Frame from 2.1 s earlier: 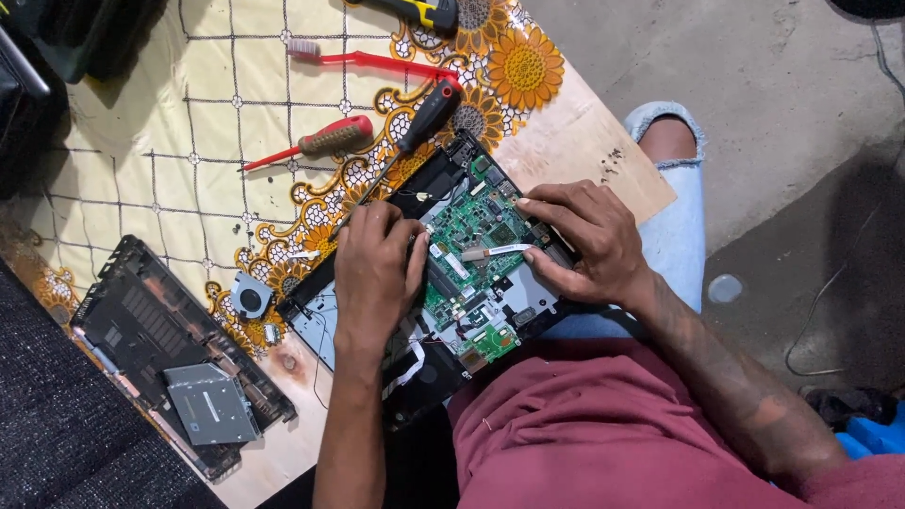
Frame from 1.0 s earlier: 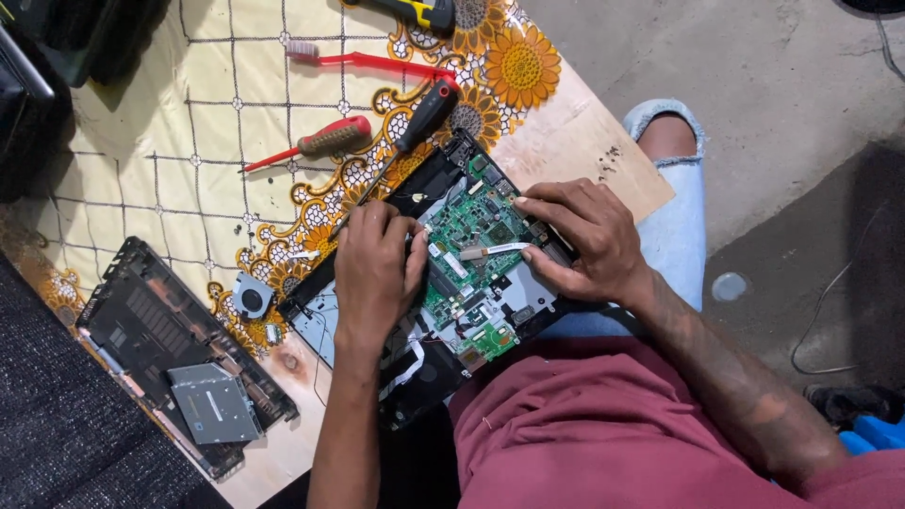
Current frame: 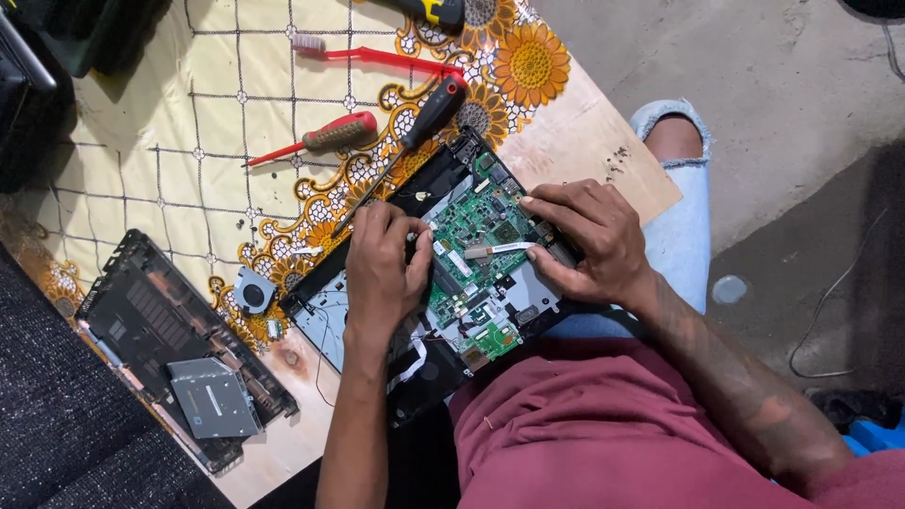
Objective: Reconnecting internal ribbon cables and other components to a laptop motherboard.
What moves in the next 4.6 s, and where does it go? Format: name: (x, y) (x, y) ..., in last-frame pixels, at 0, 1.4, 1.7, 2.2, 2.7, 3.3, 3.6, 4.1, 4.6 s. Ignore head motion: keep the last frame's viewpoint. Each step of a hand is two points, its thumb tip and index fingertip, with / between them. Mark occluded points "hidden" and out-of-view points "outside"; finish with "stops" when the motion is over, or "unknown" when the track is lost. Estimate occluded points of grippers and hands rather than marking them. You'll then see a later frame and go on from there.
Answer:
left hand: (425, 229)/(424, 234) (430, 207)/(437, 201) (437, 218)/(449, 193) (397, 217)/(406, 173) (312, 272)/(312, 245) (368, 223)/(382, 218) (363, 223)/(380, 219) (370, 230)/(379, 219) (375, 228)/(383, 220)
right hand: (526, 248)/(520, 206) (529, 242)/(524, 191) (528, 240)/(519, 190) (523, 235)/(517, 186) (520, 227)/(515, 179) stops

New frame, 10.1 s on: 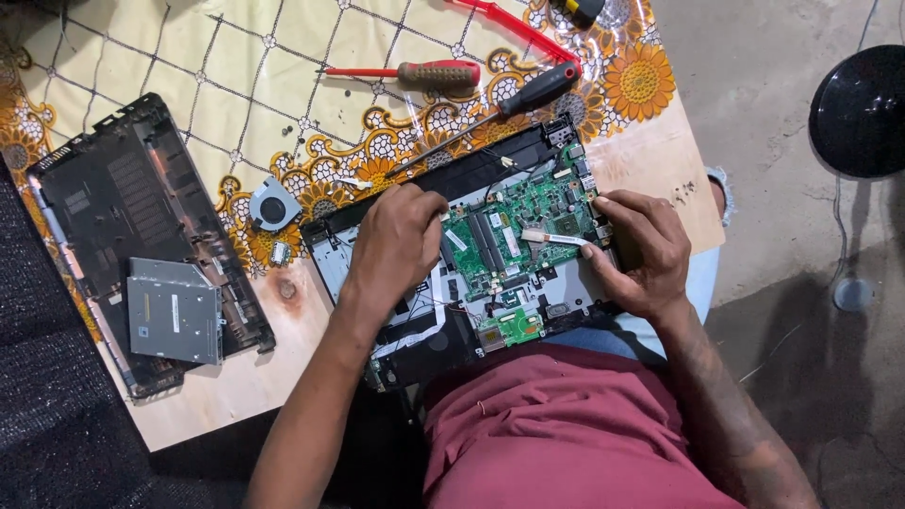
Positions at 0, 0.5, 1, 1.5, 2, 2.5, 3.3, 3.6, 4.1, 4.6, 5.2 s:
left hand: (435, 215)/(444, 208) (441, 222)/(447, 211) (438, 219)/(444, 209) (441, 223)/(445, 216) (429, 225)/(437, 212) (426, 235)/(433, 221) (441, 267)/(431, 240) (450, 278)/(440, 250) (445, 344)/(434, 339) (260, 399)/(261, 390) (255, 367)/(266, 351)
right hand: (580, 244)/(593, 199) (578, 241)/(591, 199) (578, 241)/(591, 199) (578, 243)/(590, 199) (577, 250)/(587, 205) (576, 259)/(585, 216) (578, 266)/(598, 201) (579, 265)/(598, 202) (614, 225)/(625, 195) (619, 208)/(644, 172) (617, 201)/(655, 154)

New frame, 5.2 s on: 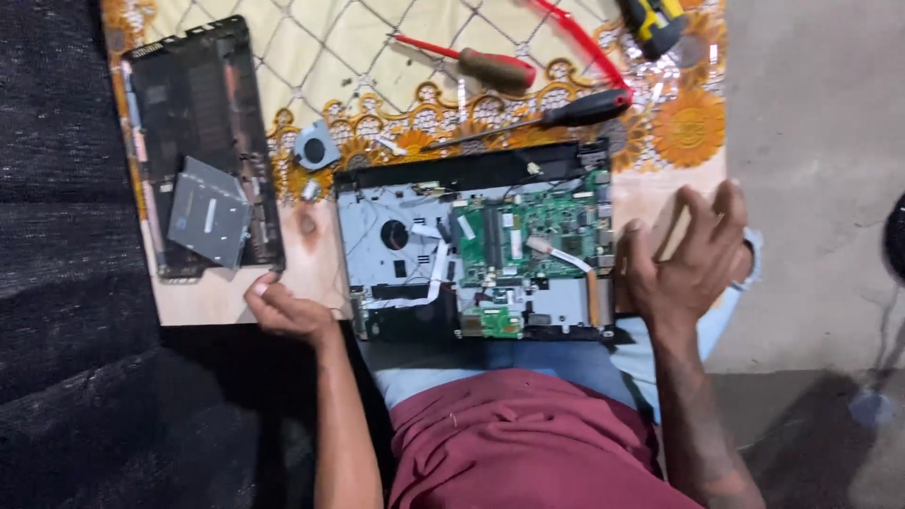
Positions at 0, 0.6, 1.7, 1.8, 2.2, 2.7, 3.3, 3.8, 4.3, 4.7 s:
small wireless card with white label: (310, 189) (310, 189) (310, 189) (310, 189) (310, 189) (297, 186) (205, 245) (492, 335) (495, 335) (499, 324)
left hand: (266, 288)/(279, 277) (268, 283)/(284, 282) (263, 270)/(274, 265) (264, 266)/(275, 263) (301, 200)/(292, 176) (307, 192)/(298, 182) (221, 245)/(203, 230) (492, 342)/(481, 319) (493, 344)/(491, 324) (497, 339)/(491, 311)
right hand: (635, 225)/(685, 189) (635, 213)/(671, 180) (638, 202)/(658, 174) (636, 201)/(656, 172) (626, 202)/(653, 168) (629, 204)/(662, 168) (644, 205)/(680, 173) (509, 359)/(521, 325) (501, 351)/(504, 327) (509, 346)/(510, 323)

